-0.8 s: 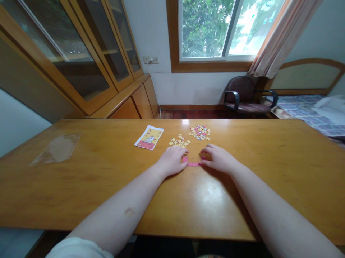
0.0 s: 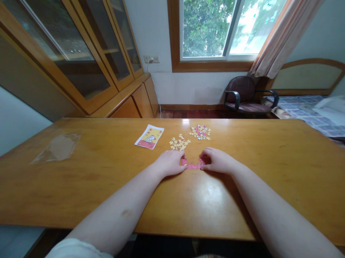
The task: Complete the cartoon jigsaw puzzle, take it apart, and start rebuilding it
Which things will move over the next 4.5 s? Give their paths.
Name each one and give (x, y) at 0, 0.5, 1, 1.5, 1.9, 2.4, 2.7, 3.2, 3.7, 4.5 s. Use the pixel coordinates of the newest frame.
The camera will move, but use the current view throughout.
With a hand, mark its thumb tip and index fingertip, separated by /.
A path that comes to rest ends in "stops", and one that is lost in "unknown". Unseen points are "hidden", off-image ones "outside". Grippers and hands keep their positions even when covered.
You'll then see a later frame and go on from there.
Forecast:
pink assembled puzzle section: (194, 166) (192, 176) (191, 173) (190, 168) stops
pile of yellow puzzle pieces: (180, 143) (180, 143) (180, 143) (180, 143) (180, 143) (183, 143) (185, 142) (187, 142) (189, 144) (183, 145)
pile of multicolored puzzle pieces: (201, 133) (201, 133) (201, 133) (201, 133) (201, 133) (198, 133) (194, 130) (187, 127) (189, 126) (193, 127)
left hand: (187, 166)/(184, 161) (184, 175)/(182, 168) (183, 172)/(181, 165) (182, 168)/(181, 161) (180, 149)/(176, 140) (188, 150)/(182, 133) (189, 148)/(186, 135) (188, 146)/(189, 139) (188, 148)/(192, 143) (172, 134)/(175, 132)
right hand: (202, 168)/(202, 161) (202, 179)/(202, 168) (200, 176)/(201, 166) (199, 170)/(199, 162) (201, 150)/(205, 141) (194, 141)/(206, 127) unknown

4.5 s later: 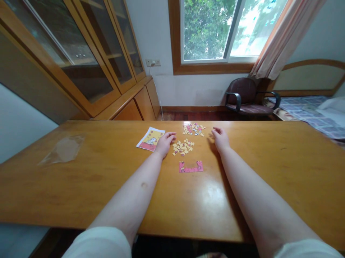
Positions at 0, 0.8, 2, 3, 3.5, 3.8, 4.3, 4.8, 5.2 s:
left hand: (173, 136)/(175, 135) (174, 139)/(176, 141) (176, 142)/(177, 142) (180, 150)/(181, 146) (179, 147)/(178, 147) stops
right hand: (212, 129)/(212, 128) (198, 142)/(196, 140) (197, 144)/(194, 144) (196, 144)/(194, 144) (197, 144)/(194, 145) (196, 144)/(194, 145) (195, 144)/(193, 144) (188, 156)/(190, 160) (188, 154)/(185, 152)

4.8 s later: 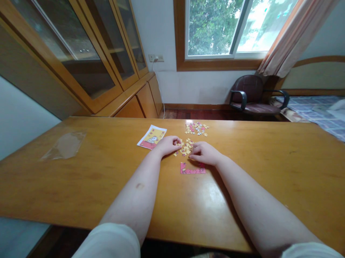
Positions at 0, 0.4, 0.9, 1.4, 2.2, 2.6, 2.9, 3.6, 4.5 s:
left hand: (181, 147)/(180, 145) (181, 146)/(180, 145) (184, 151)/(185, 149) (184, 154)/(185, 153) (184, 153)/(183, 152) (183, 151)/(183, 151) (183, 150)/(183, 150) (182, 147)/(183, 148) (181, 142)/(182, 143)
right hand: (190, 157)/(192, 161) (191, 155)/(187, 152) (196, 145)/(192, 146) (196, 144)/(194, 145) (196, 144)/(194, 145) (196, 144)/(193, 146) (195, 146)/(191, 147) (188, 158)/(185, 155) (198, 153)/(200, 152)

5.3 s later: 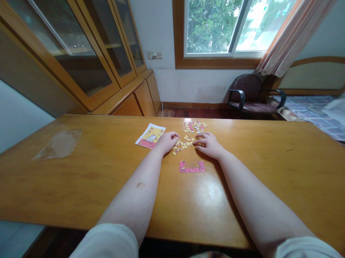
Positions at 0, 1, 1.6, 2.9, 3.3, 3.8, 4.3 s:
left hand: (178, 138)/(179, 139) (177, 142)/(180, 139) (177, 141)/(179, 138) (179, 141)/(181, 139) (181, 143)/(184, 142) stops
right hand: (197, 147)/(194, 145) (203, 141)/(199, 141) (203, 141)/(199, 141) (203, 141)/(198, 142) (201, 141)/(197, 142) (198, 143)/(195, 144) (195, 145)/(192, 145)

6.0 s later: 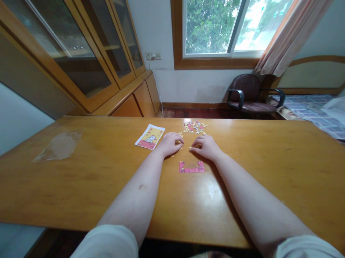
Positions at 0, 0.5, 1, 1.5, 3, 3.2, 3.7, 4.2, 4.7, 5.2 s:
left hand: (182, 144)/(183, 145) (176, 136)/(176, 132) (178, 142)/(180, 138) (169, 133)/(172, 132) (172, 141)/(176, 136) (172, 142)/(176, 137) (171, 141)/(174, 136) (172, 135)/(174, 133) (172, 137)/(173, 134) (169, 136)/(173, 133)
right hand: (190, 149)/(192, 148) (191, 148)/(190, 149) (190, 148)/(190, 150) (188, 154)/(186, 147) (198, 142)/(198, 143) (197, 143)/(196, 144) (200, 146)/(196, 146) (199, 143)/(196, 144) (198, 142)/(196, 143) (181, 165)/(176, 151)

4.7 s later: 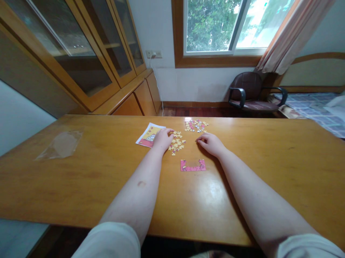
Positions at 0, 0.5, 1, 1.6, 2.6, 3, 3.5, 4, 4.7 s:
left hand: (172, 135)/(174, 132) (169, 134)/(173, 132) (178, 137)/(180, 136) (180, 137)/(182, 137) (186, 145)/(190, 141) stops
right hand: (199, 141)/(197, 142) (181, 163)/(177, 149) (186, 153)/(185, 151) (185, 156)/(182, 154) (190, 149)/(193, 147) (193, 146)/(191, 145) (190, 147)/(191, 147) (192, 146)/(191, 146) (193, 144)/(191, 145)

